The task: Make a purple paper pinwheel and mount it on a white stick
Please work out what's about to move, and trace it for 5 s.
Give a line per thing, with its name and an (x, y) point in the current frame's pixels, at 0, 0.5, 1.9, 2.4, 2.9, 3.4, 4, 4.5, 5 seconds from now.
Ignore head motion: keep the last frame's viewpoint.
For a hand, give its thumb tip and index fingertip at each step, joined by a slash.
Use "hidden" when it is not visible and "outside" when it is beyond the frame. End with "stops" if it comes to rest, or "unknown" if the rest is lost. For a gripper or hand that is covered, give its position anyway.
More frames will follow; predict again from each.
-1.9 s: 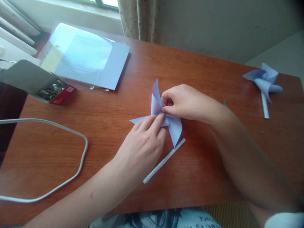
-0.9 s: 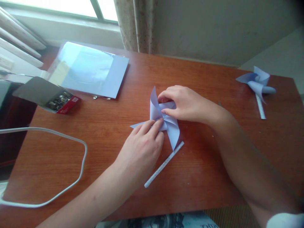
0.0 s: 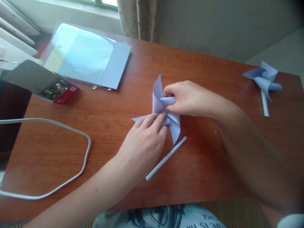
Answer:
purple paper pinwheel: (165, 111) (165, 111) (165, 99) (166, 100) (165, 100) (158, 109) (149, 107) (149, 107) (155, 109)
left hand: (161, 134)/(164, 130) (161, 134)/(163, 132) (160, 117)/(161, 119) (165, 117)/(162, 117) (166, 117)/(161, 114) (164, 116)/(155, 114) (152, 121)/(156, 110) (139, 108)/(144, 110) (158, 123)/(157, 121)
right hand: (169, 107)/(168, 106) (170, 107)/(166, 104) (168, 107)/(167, 103) (167, 111)/(167, 108) (167, 113)/(164, 109) (167, 114)/(162, 115) (170, 115)/(157, 109) (169, 120)/(153, 113) (169, 109)/(162, 108)

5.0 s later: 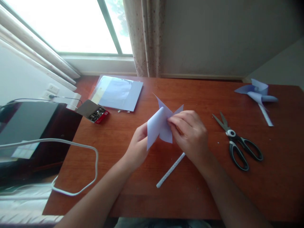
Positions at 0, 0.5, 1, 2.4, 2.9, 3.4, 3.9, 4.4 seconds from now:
purple paper pinwheel: (161, 123) (184, 113) (174, 121) (185, 114) (184, 114) (184, 113) (178, 114) (158, 121)
left hand: (163, 132)/(163, 131) (156, 126)/(159, 119) (159, 120)/(158, 116) (156, 123)/(158, 124) (154, 121)/(156, 123) (154, 121)/(155, 123) (152, 120)/(156, 122) (165, 130)/(161, 132)
right hand: (172, 122)/(166, 122) (180, 114)/(179, 115) (173, 123)/(171, 125) (183, 115)/(182, 115) unknown

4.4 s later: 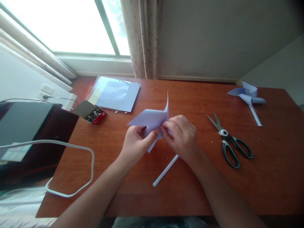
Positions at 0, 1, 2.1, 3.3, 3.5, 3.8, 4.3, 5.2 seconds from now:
purple paper pinwheel: (154, 122) (152, 121) (156, 121) (157, 113) (158, 114) (159, 114) (160, 115) (161, 116)
white paper stick: (167, 169) (167, 169) (172, 168) (177, 141) (178, 140) (175, 142) (174, 142) (169, 144)
left hand: (161, 130)/(157, 132) (156, 127)/(151, 136) (157, 124)/(155, 126) (159, 118)/(156, 119) (159, 118)/(157, 120) (159, 119)/(156, 123) (160, 122)/(157, 130) (161, 126)/(160, 127)
right hand: (163, 127)/(162, 129) (161, 130)/(159, 129) (177, 157)/(179, 145) (172, 127)/(167, 133) (173, 127)/(168, 134) (172, 131)/(167, 137) (171, 130)/(167, 135) (171, 130)/(169, 141)

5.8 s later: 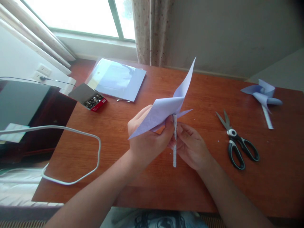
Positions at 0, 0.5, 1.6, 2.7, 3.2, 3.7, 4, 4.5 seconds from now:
purple paper pinwheel: (170, 109) (169, 108) (174, 111) (178, 108) (177, 109) (173, 113) (170, 117) (191, 99)
white paper stick: (175, 141) (173, 140) (179, 124) (186, 136) (187, 144) (186, 142) (189, 140) (194, 137)
left hand: (165, 122)/(163, 124) (168, 118)/(167, 121) (172, 120)/(173, 121) (173, 115)/(182, 112) (176, 120)/(174, 121) (172, 120)/(172, 124) (167, 120)/(164, 132) (171, 119)/(173, 123)
right hand: (177, 127)/(175, 138) (175, 129)/(167, 132) (179, 127)/(173, 128) (187, 118)/(180, 120) (181, 122)/(175, 123) (179, 124)/(173, 125) (181, 125)/(175, 124) (195, 112)/(188, 112)

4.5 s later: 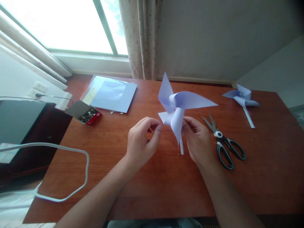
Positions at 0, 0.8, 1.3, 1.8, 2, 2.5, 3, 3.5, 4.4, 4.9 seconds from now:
purple paper pinwheel: (175, 108) (197, 103) (185, 92) (178, 90) (176, 90) (178, 91) (176, 91) (177, 91) (175, 86) (182, 103)
white paper stick: (181, 142) (180, 128) (172, 119) (168, 117) (167, 118) (166, 124) (167, 117) (167, 117) (169, 114) (172, 127)
left hand: (159, 127)/(161, 131) (175, 141)/(175, 142) (173, 134)/(169, 134) (170, 130)/(166, 132) (169, 130)/(165, 132) (169, 131)/(165, 132) (168, 130)/(165, 132) (168, 131)/(165, 132) (168, 131)/(169, 132) (170, 134)/(173, 133)
right hand: (179, 120)/(175, 120) (190, 118)/(186, 117) (165, 131)/(162, 129) (171, 124)/(168, 121) (181, 119)/(174, 122) (208, 112)/(201, 113) (202, 118)/(209, 106) (182, 123)/(178, 114) (181, 120)/(176, 117) (172, 127)/(165, 126)

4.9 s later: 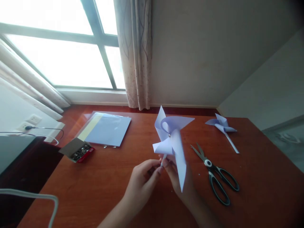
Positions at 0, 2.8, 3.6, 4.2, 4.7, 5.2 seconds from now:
purple paper pinwheel: (171, 137) (166, 138) (139, 159) stops
white paper stick: (163, 161) (158, 174) (150, 163) (148, 164) stops
left hand: (162, 169)/(165, 167) (152, 160)/(153, 165) (134, 173)/(131, 150) (136, 167)/(133, 151) (132, 168)/(134, 160) (131, 171)/(135, 162)
right hand: (163, 161)/(157, 160) (160, 166)/(157, 173) (154, 173)/(149, 177) stops

